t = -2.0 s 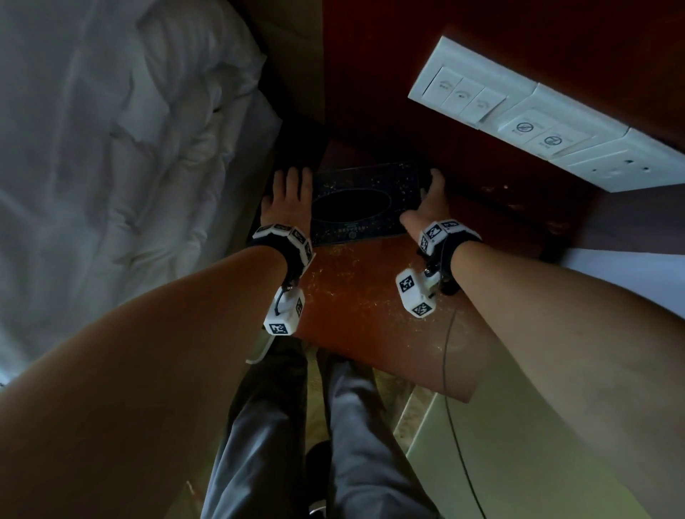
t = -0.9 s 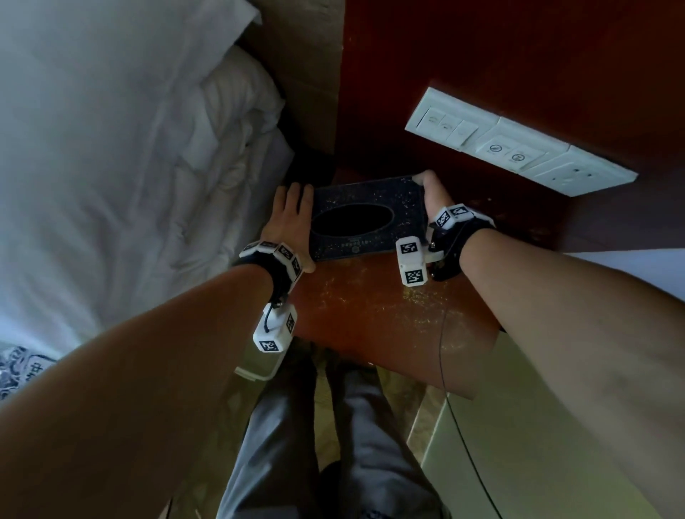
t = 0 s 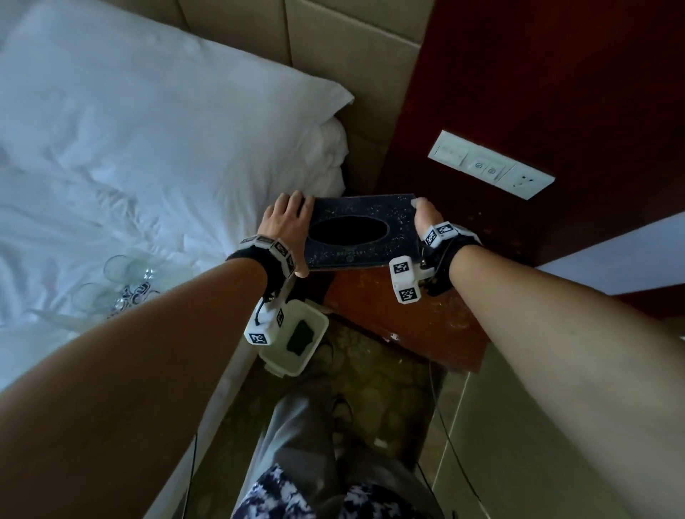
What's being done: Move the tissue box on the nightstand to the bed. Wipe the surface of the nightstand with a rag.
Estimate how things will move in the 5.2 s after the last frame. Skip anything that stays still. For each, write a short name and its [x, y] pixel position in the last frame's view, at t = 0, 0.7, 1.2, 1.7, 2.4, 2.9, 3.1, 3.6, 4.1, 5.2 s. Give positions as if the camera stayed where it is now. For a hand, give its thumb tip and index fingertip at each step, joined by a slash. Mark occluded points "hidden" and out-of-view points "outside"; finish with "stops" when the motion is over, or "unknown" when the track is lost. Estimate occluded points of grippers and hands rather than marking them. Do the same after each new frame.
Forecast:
dark blue tissue box: [351, 231] [153, 323] [134, 343] [148, 344] [159, 344] [163, 344] [149, 345] [165, 331] stops
left hand: [308, 278]/[309, 197] [123, 408]/[68, 326] [108, 413]/[65, 352] [135, 404]/[91, 360] [135, 402]/[92, 359] [143, 398]/[95, 357] [139, 390]/[100, 355] [119, 326]/[112, 288] [226, 317]/[231, 273] [294, 339]/[293, 329]
right hand: [415, 201]/[408, 207] [193, 261]/[207, 265] [140, 284]/[174, 297] [159, 280]/[173, 301] [187, 290]/[193, 291] [184, 295]/[191, 293] [177, 298]/[186, 296] [154, 295]/[163, 274] [264, 305]/[272, 285] [306, 342]/[309, 332]

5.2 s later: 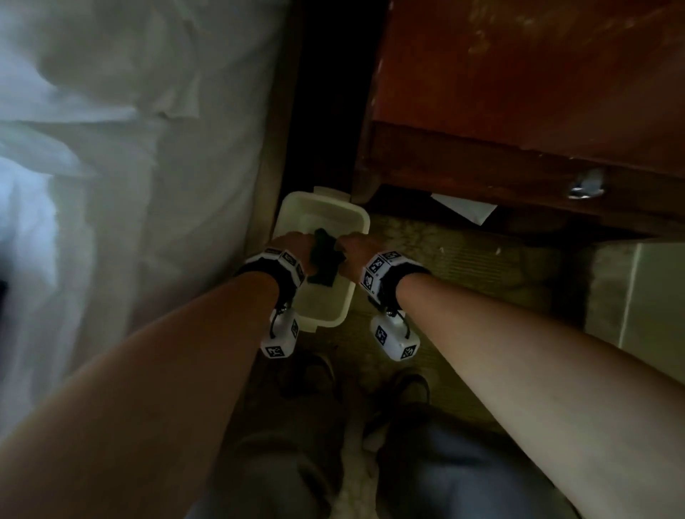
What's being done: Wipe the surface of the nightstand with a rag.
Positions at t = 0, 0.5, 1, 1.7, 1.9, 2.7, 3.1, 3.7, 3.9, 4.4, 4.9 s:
green rag: [324, 258] [321, 260] [318, 263] [338, 276] [383, 274] hidden hidden hidden hidden outside outside

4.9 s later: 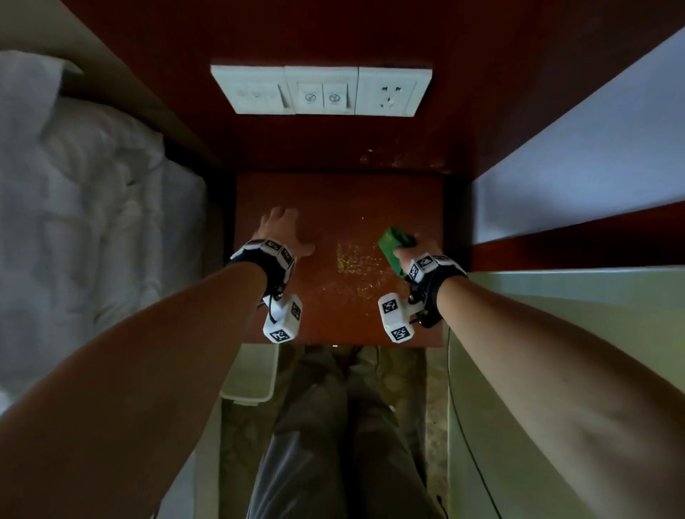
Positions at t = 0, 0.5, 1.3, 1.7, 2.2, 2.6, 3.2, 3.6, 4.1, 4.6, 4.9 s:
green rag: [396, 248] [427, 215] [352, 248] [429, 204] [356, 198] [343, 256] [349, 216] [327, 249] [370, 202] [293, 215] [283, 248]
left hand: [312, 250]/[297, 222] [321, 256]/[313, 197] [322, 261]/[315, 196] [322, 261]/[315, 195] [321, 261]/[315, 196] [322, 262]/[316, 196] [321, 261]/[315, 196] [302, 266]/[302, 208] [271, 257]/[239, 203] [264, 256]/[244, 206] [254, 269]/[241, 208]
right hand: [399, 252]/[407, 245] [429, 223]/[439, 213] [356, 248]/[351, 238] [429, 211]/[436, 206] [360, 204]/[356, 190] [344, 257]/[338, 249] [353, 221]/[347, 207] [329, 248]/[322, 239] [369, 205]/[377, 198] [297, 219]/[290, 206] [287, 250]/[276, 241]

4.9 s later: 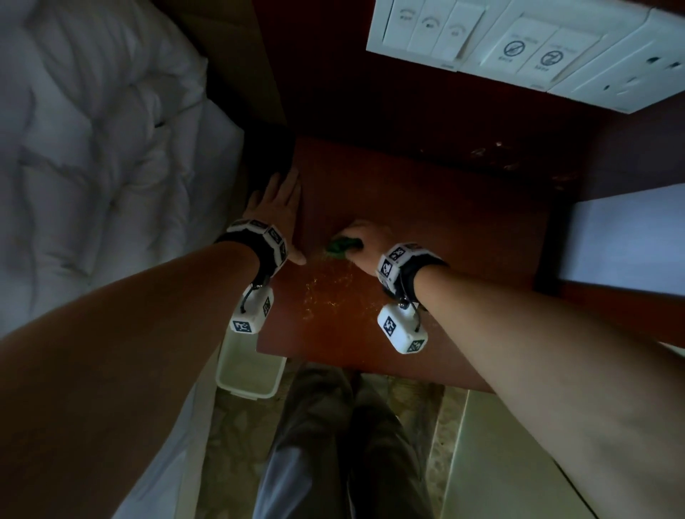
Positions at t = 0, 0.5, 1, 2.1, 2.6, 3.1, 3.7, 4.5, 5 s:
green rag: [342, 246] [408, 180] [323, 258] [307, 278] [294, 243] [307, 309] [278, 288] [285, 293] [306, 344]
left hand: [301, 266]/[295, 183] [294, 270]/[297, 182] [286, 291]/[281, 207] [286, 295]/[280, 212] [275, 330]/[275, 243] [275, 329]/[270, 246] [272, 336]/[274, 250] [272, 337]/[273, 257] [276, 336]/[274, 256]
right hand: [348, 250]/[334, 235] [411, 195]/[412, 176] [329, 259]/[311, 251] [312, 272]/[295, 273] [307, 241]/[286, 231] [314, 300]/[294, 303] [287, 286]/[268, 282] [295, 293]/[277, 288] [307, 341]/[295, 348]

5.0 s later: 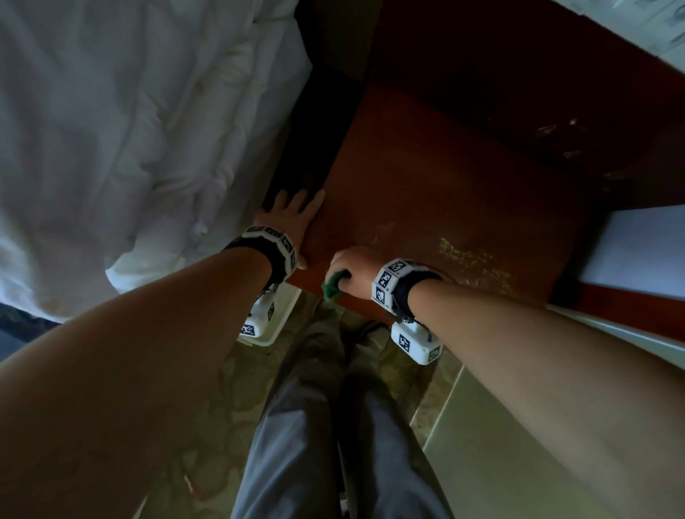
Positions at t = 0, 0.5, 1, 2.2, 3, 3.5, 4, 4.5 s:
green rag: [335, 284] [426, 187] [373, 254] [387, 290] [507, 232] [430, 284] [535, 256] [457, 291]
left hand: [306, 271]/[322, 193] [319, 282]/[357, 197] [323, 258]/[357, 195] [328, 264]/[358, 197] [398, 275]/[435, 202] [397, 274]/[434, 200] [397, 252]/[434, 197] [397, 260]/[434, 198]
right hand: [338, 281]/[323, 285] [431, 193]/[431, 177] [382, 256]/[366, 242] [394, 294]/[380, 283] [509, 237]/[511, 222] [441, 285]/[424, 272] [544, 262]/[540, 251] [467, 298]/[460, 279]

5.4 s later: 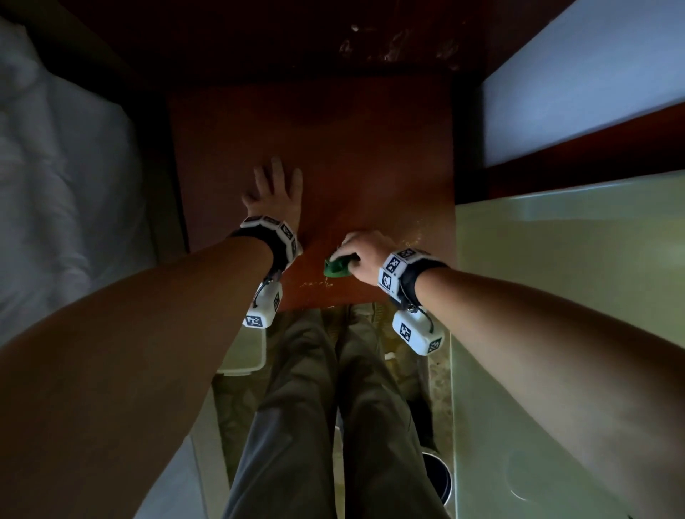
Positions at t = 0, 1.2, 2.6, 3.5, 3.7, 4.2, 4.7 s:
green rag: [339, 266] [377, 267] [448, 245] [365, 274] [341, 275] [375, 260] [306, 276]
left hand: [300, 255]/[293, 171] [346, 260]/[365, 181] [335, 257]/[366, 184] [334, 257]/[364, 185] [327, 250]/[342, 190] [252, 328]/[243, 243] [245, 324]/[239, 244]
right hand: [348, 260]/[329, 254] [387, 271]/[376, 254] [458, 250]/[454, 240] [369, 282]/[368, 265] [349, 280]/[343, 265] [380, 268]/[380, 254] [314, 282]/[308, 258]

